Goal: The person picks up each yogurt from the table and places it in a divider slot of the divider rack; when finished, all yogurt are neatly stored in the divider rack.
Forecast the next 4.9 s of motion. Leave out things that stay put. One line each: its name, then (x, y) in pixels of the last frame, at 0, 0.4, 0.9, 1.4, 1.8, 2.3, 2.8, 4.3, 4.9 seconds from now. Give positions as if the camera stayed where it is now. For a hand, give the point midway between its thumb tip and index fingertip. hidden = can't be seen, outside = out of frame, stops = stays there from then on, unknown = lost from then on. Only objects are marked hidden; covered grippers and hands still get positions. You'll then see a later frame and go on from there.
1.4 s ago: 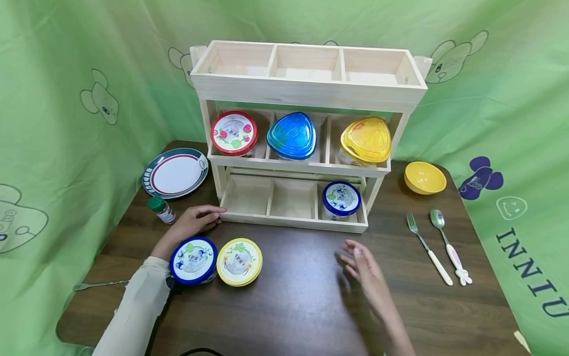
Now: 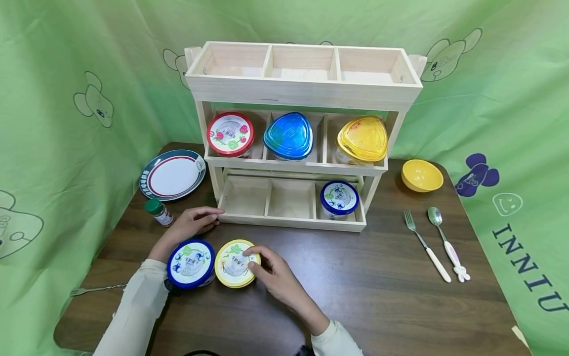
yogurt cup with yellow-rimmed lid: (237, 264) (243, 273) (285, 280) (329, 249) (325, 240) (303, 232) (288, 214) (288, 198) (288, 197)
right hand: (247, 262) (255, 268) (297, 278) (346, 249) (342, 237) (318, 229) (303, 210) (298, 196) (320, 204)

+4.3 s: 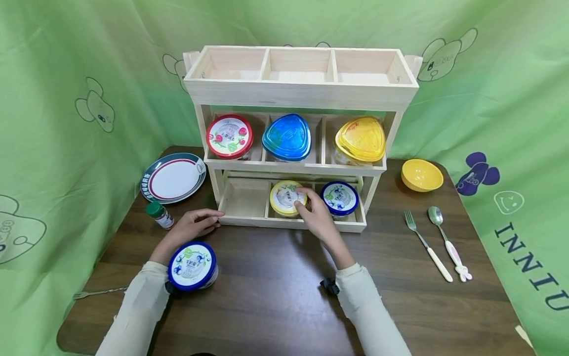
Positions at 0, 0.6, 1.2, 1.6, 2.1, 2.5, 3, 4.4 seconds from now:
yogurt cup with blue-rimmed lid: (193, 267) (193, 267) (193, 267) (193, 267) (193, 267) (193, 267) (193, 268) (344, 234)
right hand: (298, 197) (320, 205) (335, 244) (298, 256) (226, 264) (202, 273) (201, 271) (359, 236)

